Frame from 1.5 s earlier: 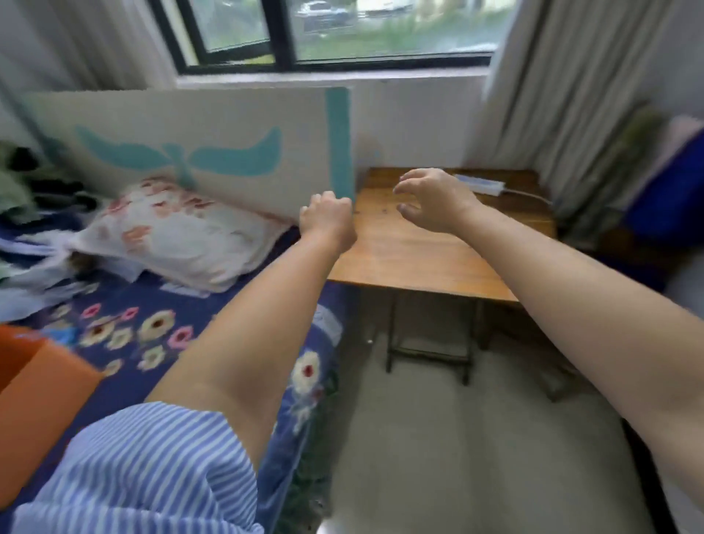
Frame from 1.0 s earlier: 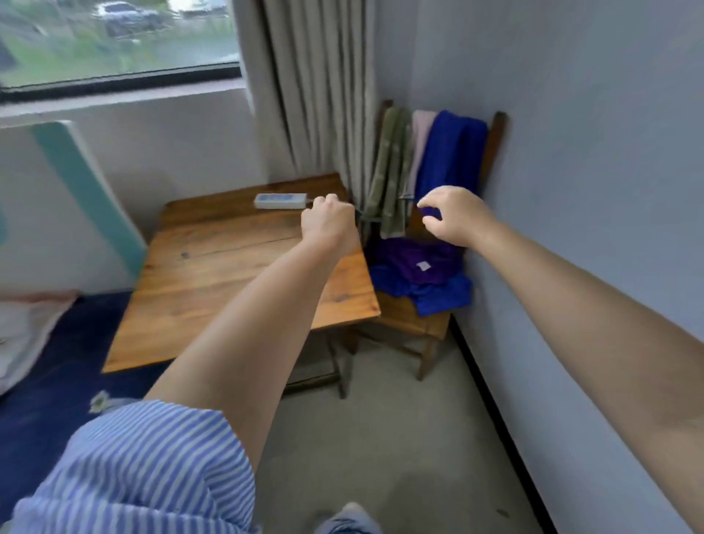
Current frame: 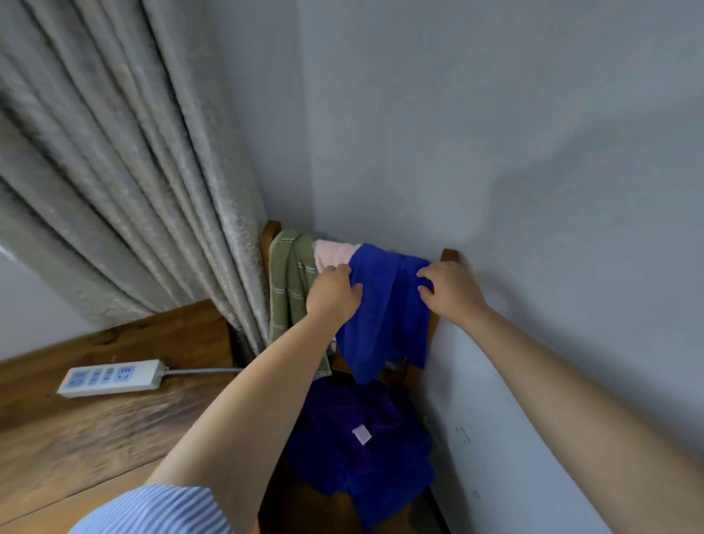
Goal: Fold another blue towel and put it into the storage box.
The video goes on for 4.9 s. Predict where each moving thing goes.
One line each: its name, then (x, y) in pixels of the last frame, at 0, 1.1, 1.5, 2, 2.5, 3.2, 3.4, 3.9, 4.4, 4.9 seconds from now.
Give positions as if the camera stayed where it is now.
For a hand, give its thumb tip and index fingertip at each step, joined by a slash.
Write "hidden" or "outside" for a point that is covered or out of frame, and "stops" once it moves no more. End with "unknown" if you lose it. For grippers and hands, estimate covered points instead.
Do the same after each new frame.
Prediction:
blue towel with white tag: (384, 308) (391, 276) (271, 331) outside outside outside outside outside outside outside
left hand: (357, 280)/(345, 267) (365, 214)/(371, 227) (163, 313)/(156, 339) unknown
right hand: (421, 283)/(420, 275) (438, 202)/(437, 210) (271, 267)/(273, 277) outside outside outside outside outside outside outside

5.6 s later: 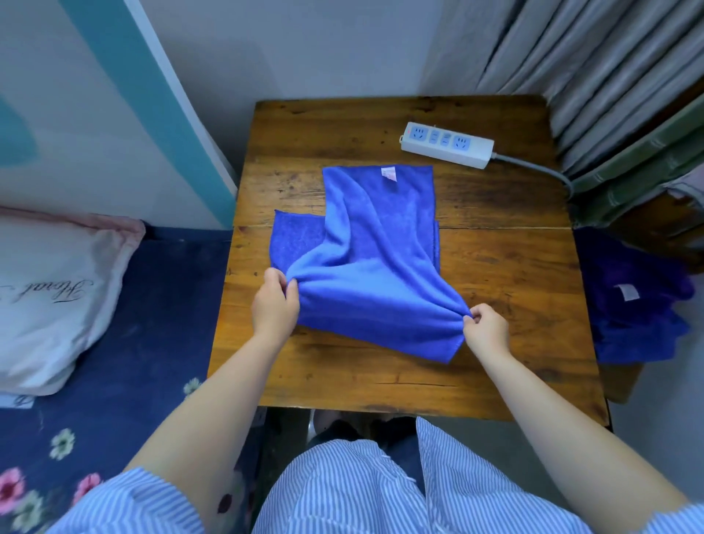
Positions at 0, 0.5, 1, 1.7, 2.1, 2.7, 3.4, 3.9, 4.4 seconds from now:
blue towel with white tag: (372, 268) (377, 272) (381, 276) (374, 270) (336, 54) (345, 249) (351, 319) stops
left hand: (290, 278)/(286, 287) (337, 341)/(331, 327) (338, 334)/(334, 343) (267, 271)/(274, 276) outside (215, 294)/(221, 302) (241, 368)/(237, 370) (282, 249)/(284, 252) (309, 225)/(311, 220)
right hand: (470, 318)/(468, 318) (456, 337)/(454, 340) (465, 343)/(465, 346) (460, 273)/(460, 275) outside (457, 286)/(449, 285) (454, 378)/(446, 379) (423, 234)/(420, 226) (415, 215)/(410, 211)

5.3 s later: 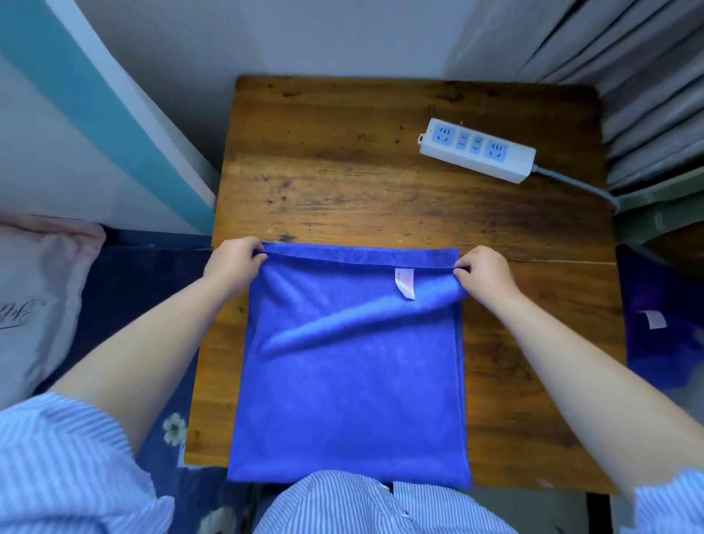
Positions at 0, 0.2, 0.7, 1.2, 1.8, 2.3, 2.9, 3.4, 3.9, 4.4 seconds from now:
blue towel with white tag: (352, 363) (354, 364) (354, 363) (353, 369) (338, 399) (326, 261) (330, 361) (369, 208) (349, 311) (350, 314)
left hand: (261, 249)/(258, 252) (267, 246)/(261, 245) (262, 247)/(258, 251) (247, 250)/(245, 252) (163, 261)/(176, 253) outside outside/(9, 105) (40, 128)/(66, 133) (206, 401)/(222, 390) (206, 421)/(221, 410)
right hand: (459, 266)/(455, 268) (451, 255)/(453, 256) (440, 253)/(446, 254) (458, 284)/(450, 271) (548, 336)/(532, 322) outside outside/(681, 263) outside (455, 464)/(451, 456) (458, 474)/(449, 468)

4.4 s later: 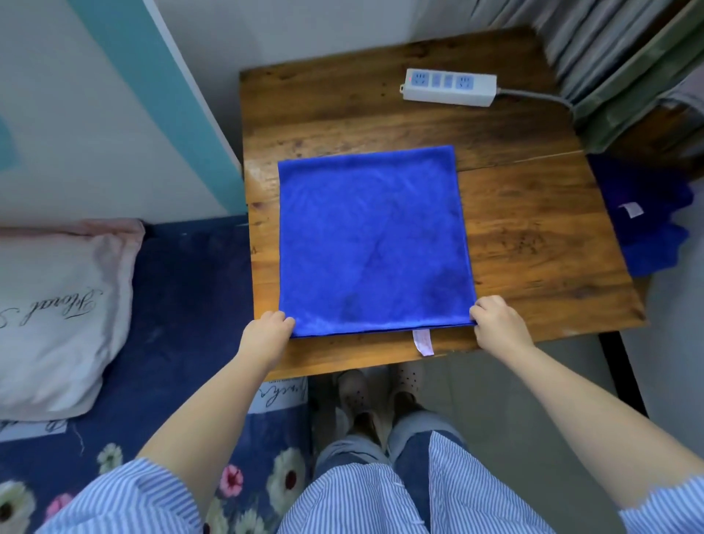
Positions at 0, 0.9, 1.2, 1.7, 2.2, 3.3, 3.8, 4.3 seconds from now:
blue towel with white tag: (373, 242) (372, 237) (372, 272) (375, 299) (372, 301) (371, 288) stops
left hand: (274, 330)/(284, 325) (267, 301)/(273, 307) (277, 312)/(265, 316) (278, 257)/(284, 266) (281, 230)/(285, 241) (322, 239)/(305, 216) (351, 314)/(334, 305) (299, 305)/(282, 283)
right hand: (493, 338)/(485, 333) (474, 304)/(469, 303) (479, 322)/(478, 321) (474, 268)/(469, 273) (470, 239)/(466, 240) (425, 252)/(438, 238) (365, 334)/(368, 327) (455, 328)/(470, 313)

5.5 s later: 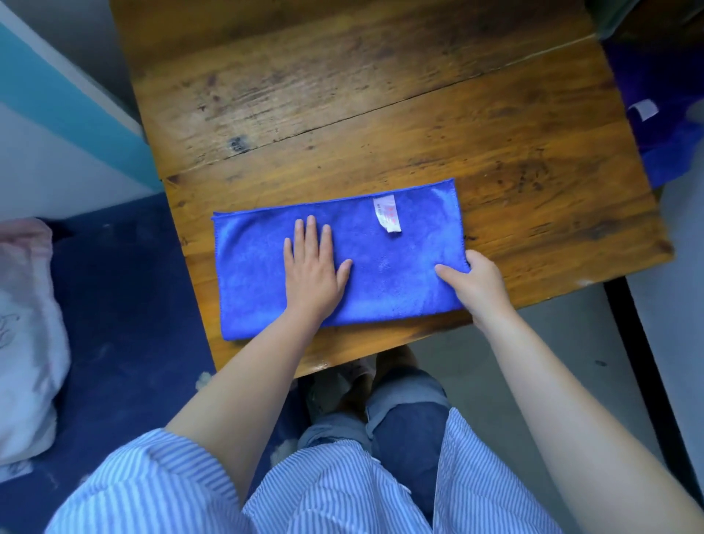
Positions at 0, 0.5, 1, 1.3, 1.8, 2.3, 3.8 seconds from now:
blue towel with white tag: (347, 261) (336, 253) (312, 238) (306, 236) (298, 248) stops
left hand: (353, 256)/(324, 224) (299, 259)/(276, 225) (185, 329)/(165, 307) (217, 298)/(215, 296) (211, 320)/(212, 318) (233, 313)/(221, 290) (277, 376)/(257, 333)
right hand: (437, 266)/(441, 268) (379, 248)/(380, 239) (227, 307)/(231, 280) (279, 318)/(278, 310) (330, 328)/(306, 311) (304, 301)/(309, 283) (311, 312)/(316, 305)

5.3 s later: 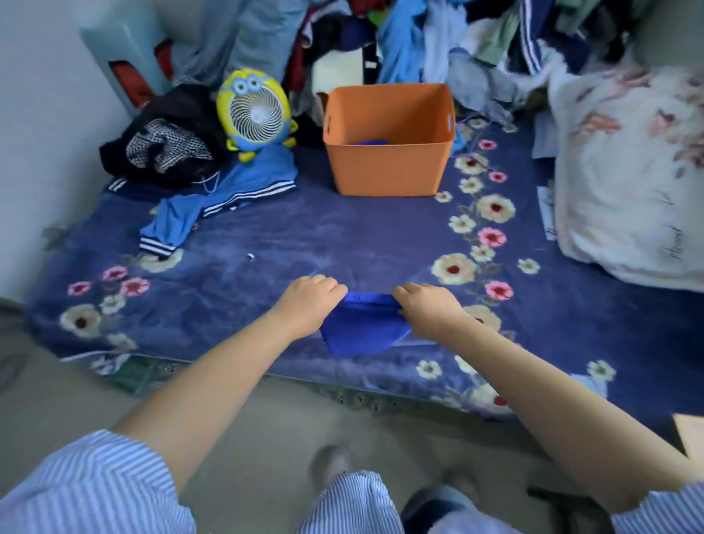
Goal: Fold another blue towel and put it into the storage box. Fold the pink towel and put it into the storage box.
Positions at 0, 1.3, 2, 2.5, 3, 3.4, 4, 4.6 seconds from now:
blue towel with white tag: (365, 323) (390, 99) (404, 157) (408, 165) (408, 158) stops
left hand: (302, 335)/(323, 317) (365, 80)/(371, 82) (386, 160)/(385, 161) (377, 168)/(371, 152) (376, 170)/(371, 155) (376, 171)/(371, 156) (370, 145)/(370, 138) (364, 83)/(363, 81)
right hand: (406, 304)/(400, 295) (413, 80)/(409, 80) (415, 174)/(412, 167) (407, 184)/(394, 167) (397, 180)/(397, 164) (392, 176)/(398, 162) (395, 151)/(399, 146) (409, 83)/(412, 77)

